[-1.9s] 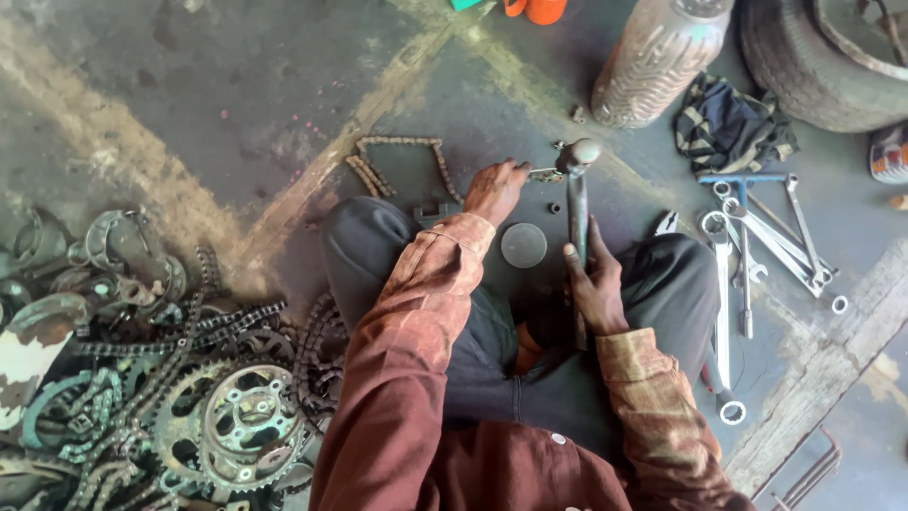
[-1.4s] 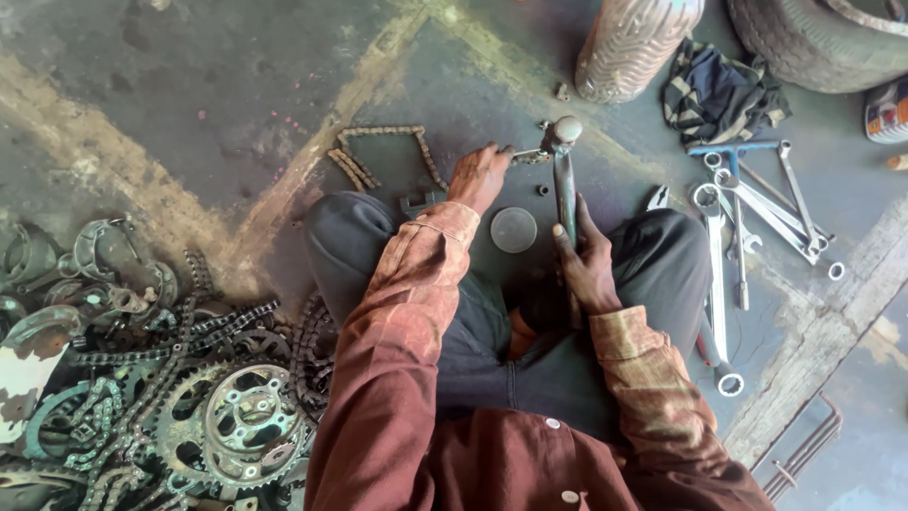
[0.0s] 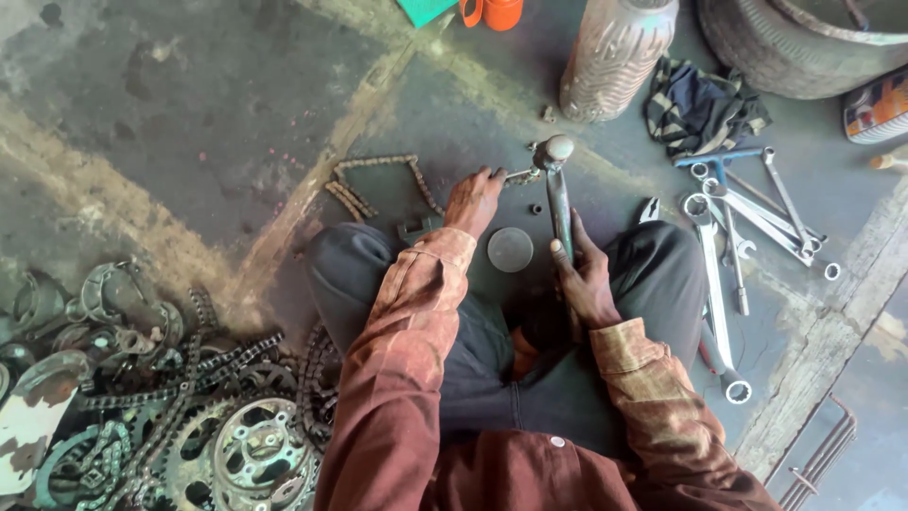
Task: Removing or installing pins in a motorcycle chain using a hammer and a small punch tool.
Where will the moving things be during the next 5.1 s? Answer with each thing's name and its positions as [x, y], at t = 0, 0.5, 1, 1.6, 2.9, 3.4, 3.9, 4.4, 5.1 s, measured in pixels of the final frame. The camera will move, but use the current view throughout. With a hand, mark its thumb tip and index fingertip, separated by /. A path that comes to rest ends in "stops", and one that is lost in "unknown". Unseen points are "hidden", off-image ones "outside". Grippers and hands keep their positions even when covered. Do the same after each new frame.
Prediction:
right hand: [552, 244]/[572, 207] [553, 245]/[573, 207] [551, 244]/[572, 209] [552, 242]/[571, 207] [542, 249]/[562, 229] [548, 239]/[568, 204] [551, 242]/[574, 207] [547, 243]/[569, 209] [550, 241]/[564, 217]

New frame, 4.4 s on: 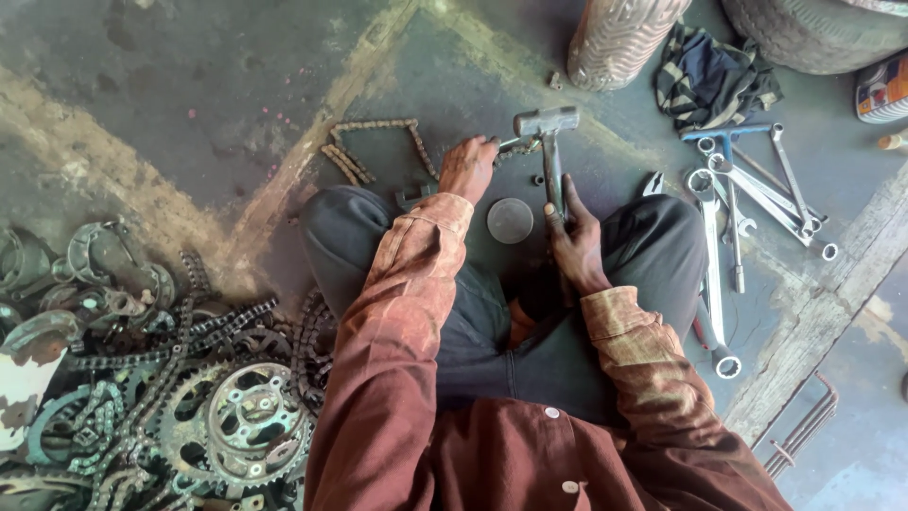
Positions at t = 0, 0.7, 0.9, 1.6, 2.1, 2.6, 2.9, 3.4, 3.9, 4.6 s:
steel hammer: [552, 168] [554, 168] [554, 168] [577, 168] [552, 168] [558, 163] stops
left hand: [488, 152]/[495, 141] [489, 153]/[495, 142] [488, 154]/[495, 143] [486, 158]/[493, 146] [488, 155]/[494, 144] [489, 155]/[494, 146] [489, 154]/[494, 145] [488, 155]/[494, 145] [490, 155]/[494, 146] [499, 160]/[495, 160]
right hand: [546, 209]/[570, 175] [550, 207]/[564, 183] [550, 203]/[552, 198] [567, 216]/[585, 173] [545, 224]/[572, 178] [549, 221]/[577, 174] stops

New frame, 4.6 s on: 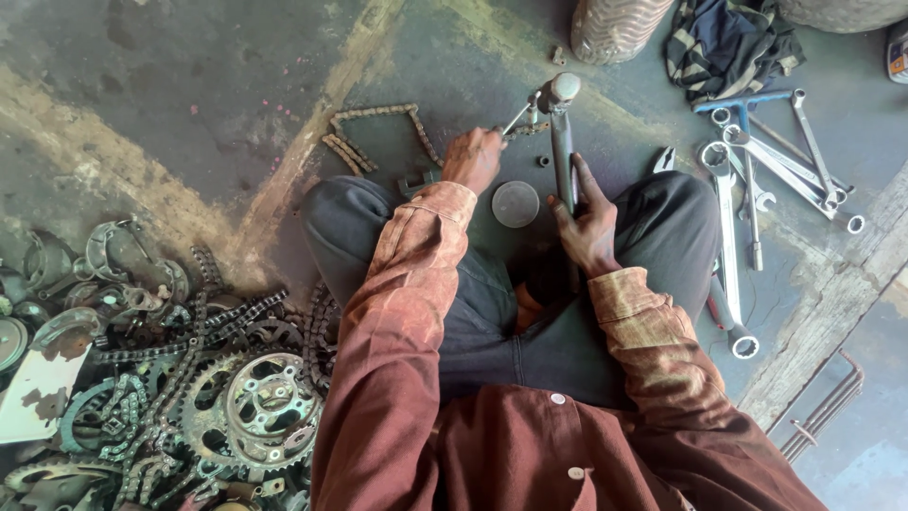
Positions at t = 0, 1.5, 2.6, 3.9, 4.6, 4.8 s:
left hand: [502, 141]/[497, 141] [519, 152]/[507, 146] [498, 139]/[495, 142] stops

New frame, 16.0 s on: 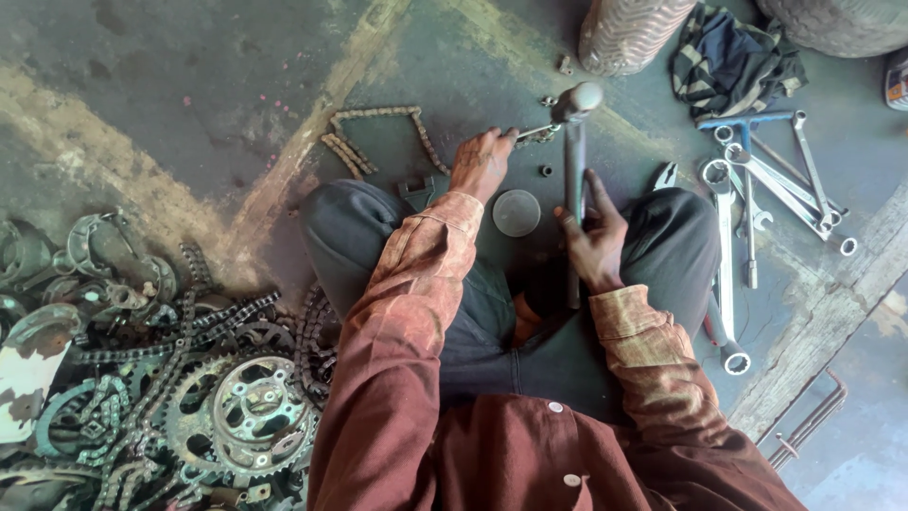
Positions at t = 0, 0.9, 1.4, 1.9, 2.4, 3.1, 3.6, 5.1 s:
steel hammer: [575, 153] [605, 181] [623, 177] stops
small punch with spanner handle: [539, 131] [523, 105] [505, 100] [515, 104] stops
rusty motorcycle chain: [416, 114] [416, 114] [416, 114] [433, 112] [437, 119] [437, 121] stops
small dark steel nut: [545, 172] [545, 172] [552, 162] [558, 153] [565, 143] [561, 142] hidden [554, 147]
left hand: [504, 141]/[511, 129] [493, 140]/[491, 135] [494, 137]/[483, 130] [530, 152]/[528, 144] stops
right hand: [560, 211]/[592, 166] [560, 198]/[594, 188] [554, 178]/[566, 153] [556, 176]/[564, 160] [555, 159]/[568, 150] [553, 158]/[566, 149] [551, 162]/[562, 147] [553, 164]/[558, 155]

